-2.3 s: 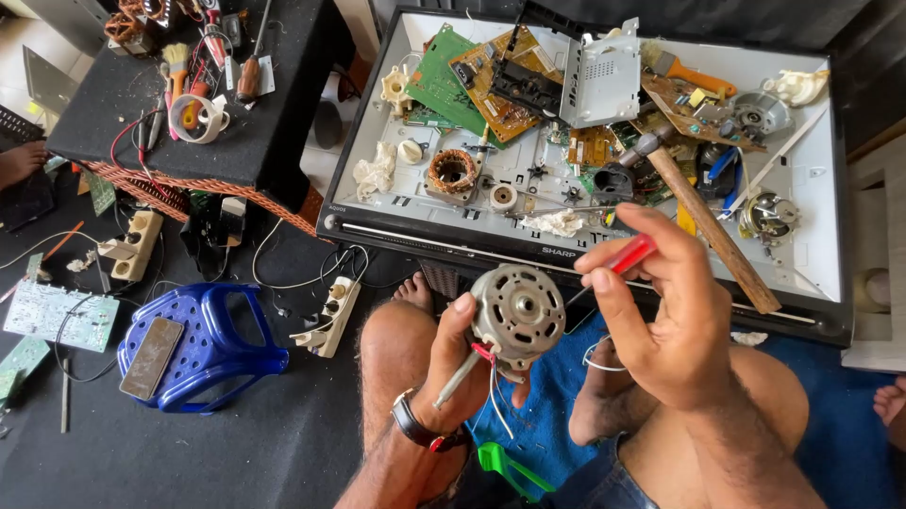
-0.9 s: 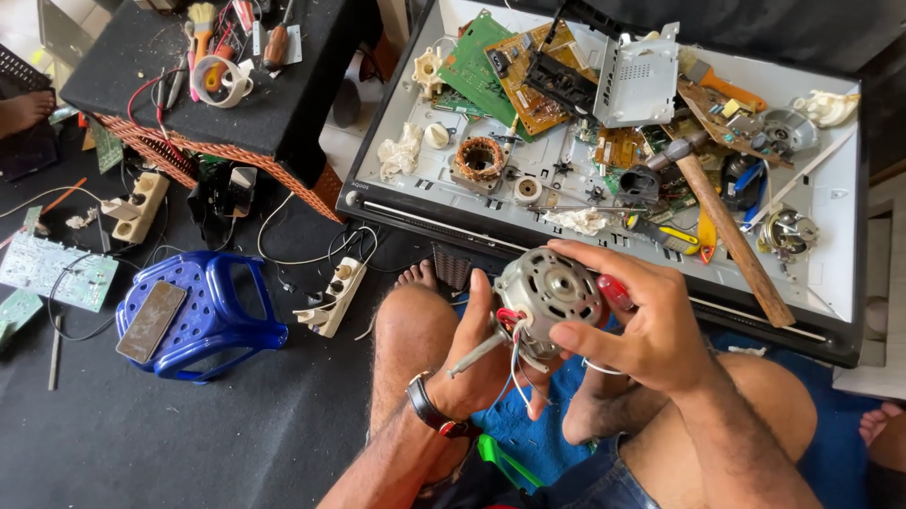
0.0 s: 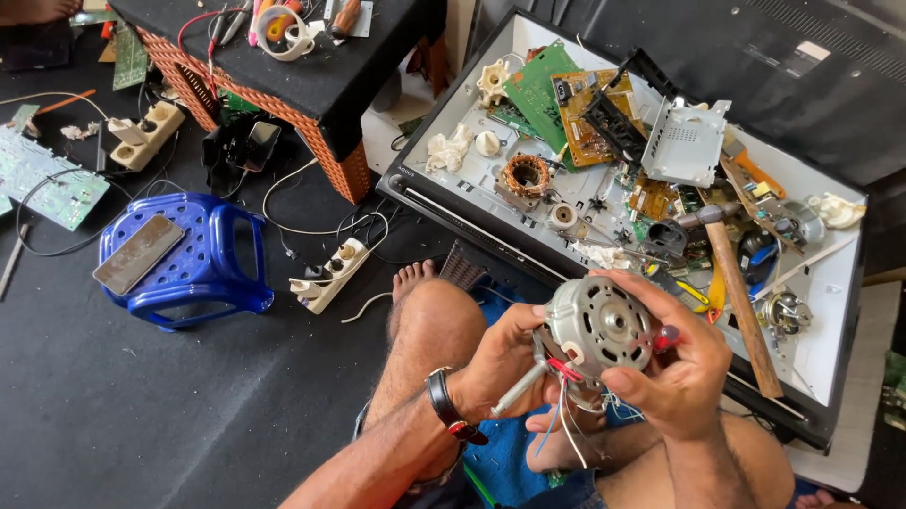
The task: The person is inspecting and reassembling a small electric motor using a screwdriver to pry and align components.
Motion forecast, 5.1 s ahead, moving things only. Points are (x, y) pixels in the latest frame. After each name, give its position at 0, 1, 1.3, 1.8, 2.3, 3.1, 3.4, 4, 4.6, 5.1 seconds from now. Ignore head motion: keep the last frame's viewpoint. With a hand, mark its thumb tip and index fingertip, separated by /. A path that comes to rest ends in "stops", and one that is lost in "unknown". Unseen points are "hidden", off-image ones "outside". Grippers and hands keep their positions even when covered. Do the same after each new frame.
small electric motor body with wires: (575, 339) (545, 340) (546, 346) (574, 304) (569, 320) (540, 362) (545, 369) (551, 361) (555, 347) (557, 345)
perforated metal motor end cover: (606, 325) (563, 319) (565, 329) (592, 304) (589, 328) (583, 367) (590, 373) (592, 366) (594, 359) (601, 361)
red-handled screwdriver: (664, 339) (621, 345) (622, 356) (645, 351) (642, 365) (635, 379) (635, 388) (640, 399) (633, 398) (633, 387)
left hand: (542, 309)/(570, 351) (494, 261)/(577, 317) (506, 267)/(566, 340) (452, 289)/(562, 260) (556, 346)/(544, 267) (525, 324)/(559, 319) (537, 339)/(561, 321) (555, 344)/(563, 304) (574, 400)/(563, 278) (580, 401)/(572, 291)
right hand: (603, 375)/(618, 278) (565, 388)/(581, 271) (560, 392)/(569, 287) (575, 355)/(632, 263) (594, 382)/(606, 278) (581, 445)/(576, 314) (578, 428)/(578, 324) (570, 434)/(590, 324) (568, 405)/(596, 322) (578, 402)/(593, 318)

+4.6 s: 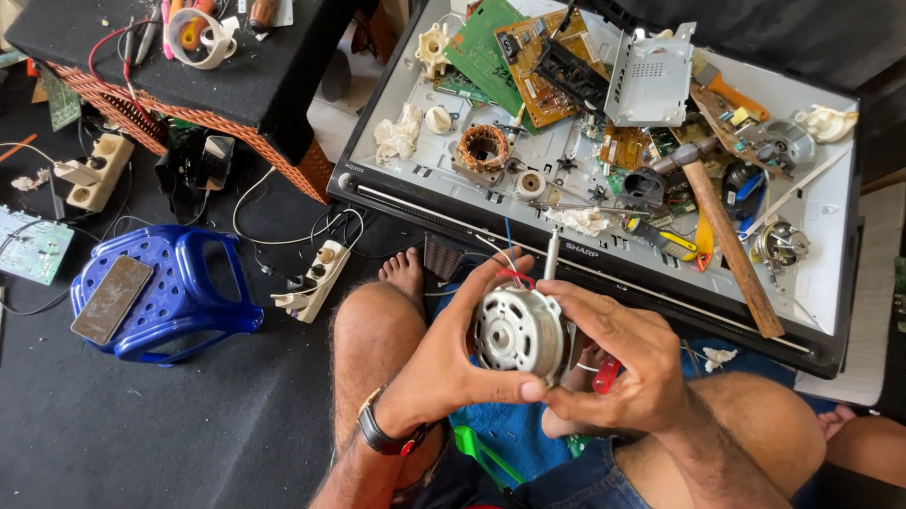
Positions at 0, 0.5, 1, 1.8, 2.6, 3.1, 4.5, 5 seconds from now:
small electric motor body with wires: (515, 332) (519, 329) (507, 316) (537, 301) (478, 272) (474, 274) (480, 279) (489, 277)
perforated metal motor end cover: (558, 339) (567, 339) (551, 316) (556, 287) (506, 258) (501, 258) (507, 262) (520, 261)
red-handled screwdriver: (604, 375) (604, 362) (576, 340) (622, 311) (686, 279) (569, 274) (569, 283) (604, 249)
left hand: (534, 393)/(517, 255) (545, 389)/(529, 267) (536, 359)/(503, 258) (462, 279)/(550, 249) (460, 255)/(493, 224) (451, 255)/(490, 228) (464, 256)/(493, 234) (481, 286)/(506, 230)
right hand: (539, 389)/(556, 298) (550, 384)/(553, 295) (535, 360)/(537, 273) (567, 359)/(563, 263) (725, 289)/(698, 237) (589, 269)/(590, 257) (574, 269)/(593, 244) (614, 211)/(626, 198)

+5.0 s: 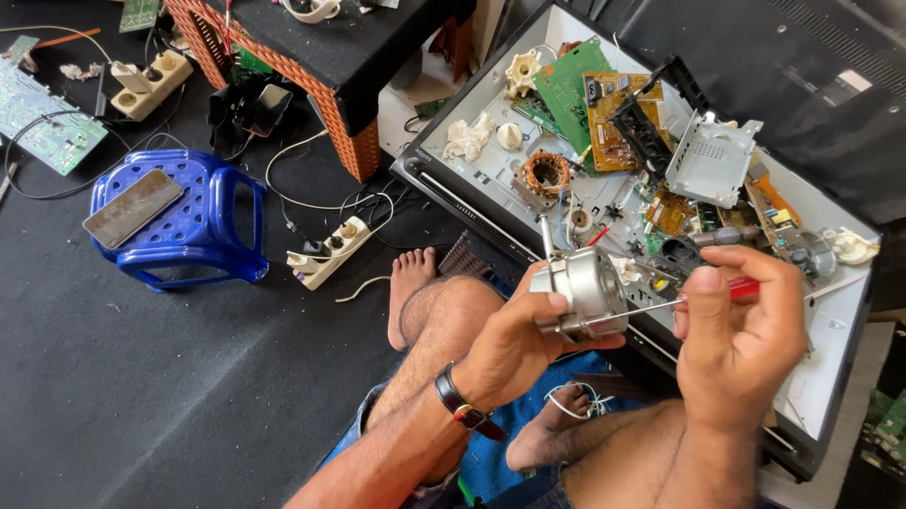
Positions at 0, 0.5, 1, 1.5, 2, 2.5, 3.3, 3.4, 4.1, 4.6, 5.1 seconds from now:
small electric motor body with wires: (562, 297) (569, 290) (576, 295) (580, 299) (582, 307) (579, 306) stops
perforated metal motor end cover: (596, 290) (609, 285) (618, 294) (620, 298) (624, 307) (621, 307) stops
red-handled screwdriver: (682, 300) (708, 297) (722, 307) (732, 325) (727, 317) (722, 321) (714, 318) (715, 321) (719, 332) (715, 324) (707, 325)
left hand: (559, 303)/(584, 259) (567, 338)/(600, 257) (572, 328)/(602, 268) (577, 330)/(604, 271) (576, 328)/(609, 280) (571, 325)/(609, 276) (570, 320)/(604, 279) (570, 319)/(603, 276) (571, 318)/(605, 280) (567, 312)/(610, 281) (564, 308)/(612, 285)
right hand: (704, 268)/(715, 260) (735, 270)/(747, 262) (747, 291)/(781, 256) (751, 326)/(809, 263) (754, 322)/(790, 274) (740, 310)/(775, 276) (740, 308)/(761, 272) (746, 326)/(765, 269) (744, 343)/(779, 278) (728, 332)/(777, 267) (726, 321)/(761, 271)

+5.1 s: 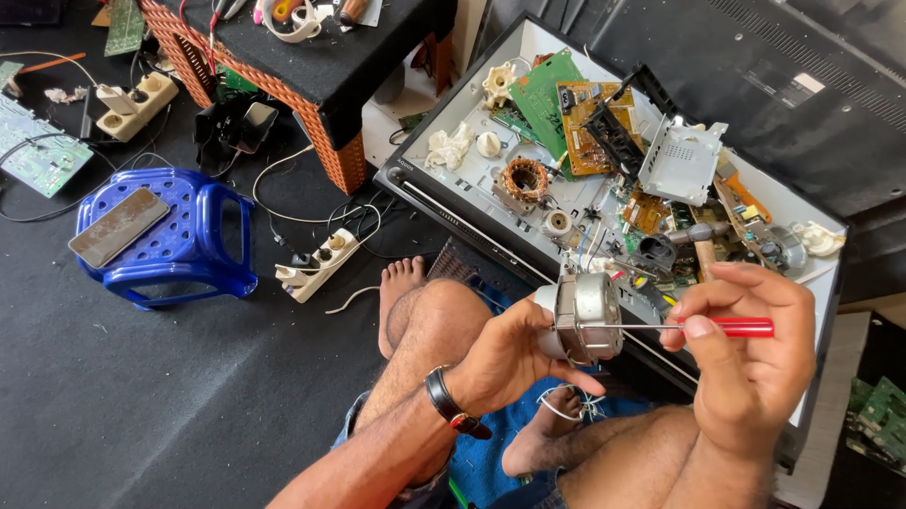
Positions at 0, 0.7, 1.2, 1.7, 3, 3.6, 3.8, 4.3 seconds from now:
small electric motor body with wires: (558, 318) (544, 327) (539, 326) (540, 327) (538, 312) (556, 300) (555, 301) (548, 301)
perforated metal motor end cover: (596, 315) (582, 322) (576, 321) (575, 320) (573, 301) (592, 291) (591, 290) (582, 288)
red-handled screwdriver: (682, 327) (651, 334) (639, 339) (629, 317) (601, 373) (611, 369) (608, 369) (592, 367)
left hand: (547, 315)/(593, 291) (539, 291)/(592, 295) (539, 292)/(586, 298) (540, 290)/(585, 300) (532, 285)/(578, 281) (557, 330)/(577, 275) (552, 319)/(578, 281) (545, 309)/(579, 290)
right hand: (699, 322)/(730, 274) (671, 314)/(678, 282) (656, 328)/(679, 280) (638, 321)/(665, 276) (599, 326)/(604, 294) (601, 335)/(595, 312) (600, 330)/(593, 312) (586, 323)/(580, 310)

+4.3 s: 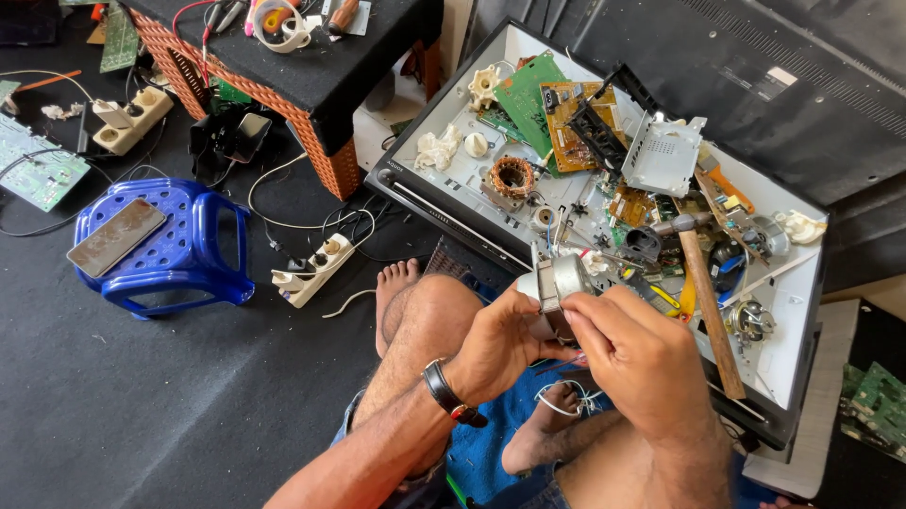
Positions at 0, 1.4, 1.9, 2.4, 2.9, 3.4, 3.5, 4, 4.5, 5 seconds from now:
small electric motor body with wires: (538, 297) (508, 291) (506, 302) (515, 319) (523, 320) (520, 323) (519, 324) (523, 336) (520, 330) (510, 314)
perforated metal motor end cover: (571, 283) (537, 277) (537, 288) (552, 311) (562, 315) (561, 319) (561, 324) (569, 343) (573, 341) (569, 328)
red-handled screwdriver: (582, 359) (519, 389) (639, 321) (623, 345) (619, 333) (614, 341) (614, 344) (626, 362) (628, 354) (618, 342)
left hand: (534, 304)/(568, 284) (486, 278)/(542, 265) (483, 277)/(551, 266) (496, 285)/(553, 273) (506, 288)/(553, 286) (500, 287)/(556, 284) (504, 294)/(551, 285) (509, 308)/(557, 289) (496, 289)/(555, 295) (484, 284)/(537, 281)
right hand: (575, 316)/(567, 303) (507, 348)/(495, 330) (655, 279)/(619, 286) (533, 389)/(595, 274) (538, 359)/(589, 280) (530, 367)/(590, 284) (531, 371)/(586, 288) (544, 398)/(606, 302) (554, 395)/(605, 301) (549, 375)/(598, 291)

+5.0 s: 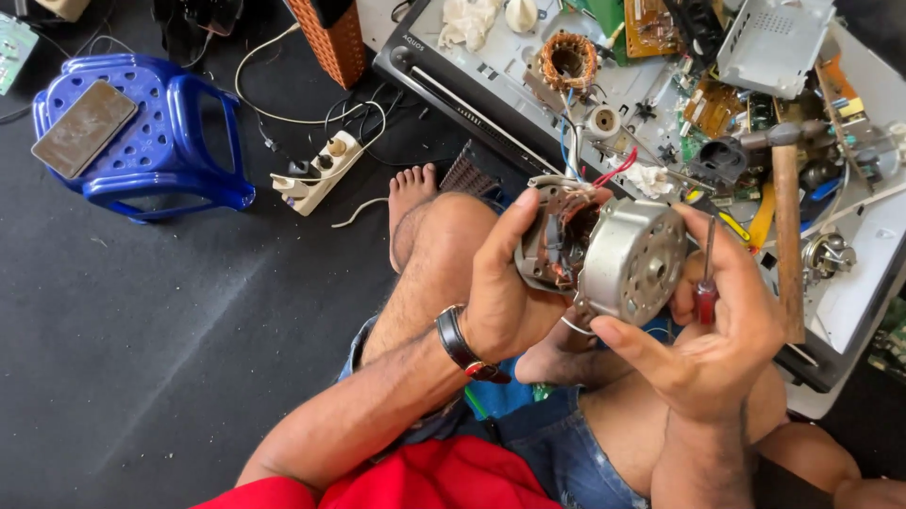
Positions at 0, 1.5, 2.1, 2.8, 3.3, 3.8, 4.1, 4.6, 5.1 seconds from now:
small electric motor body with wires: (559, 238) (566, 271) (567, 273) (584, 263) (576, 255) (566, 264) (569, 263) (572, 278) (567, 272)
perforated metal motor end cover: (637, 262) (612, 293) (616, 297) (686, 281) (712, 272) (619, 287) (614, 284) (619, 309) (618, 298)
red-handled screwdriver: (705, 286) (676, 316) (679, 324) (730, 303) (713, 306) (695, 309) (684, 311) (681, 342) (679, 330)
left hand: (528, 196)/(602, 196) (546, 228)/(620, 203) (562, 243)/(627, 219) (553, 224)/(614, 195) (541, 215)/(603, 186) (561, 228)/(613, 201) (561, 230)/(616, 204) (567, 283)/(624, 220) (571, 256)/(617, 220)
right hand: (602, 319)/(685, 214) (574, 349)/(682, 245) (574, 346)/(685, 237) (700, 346)/(696, 226) (790, 324)/(715, 222) (583, 346)/(672, 233) (580, 340)/(676, 236) (578, 364)/(681, 253) (589, 349)/(672, 241)

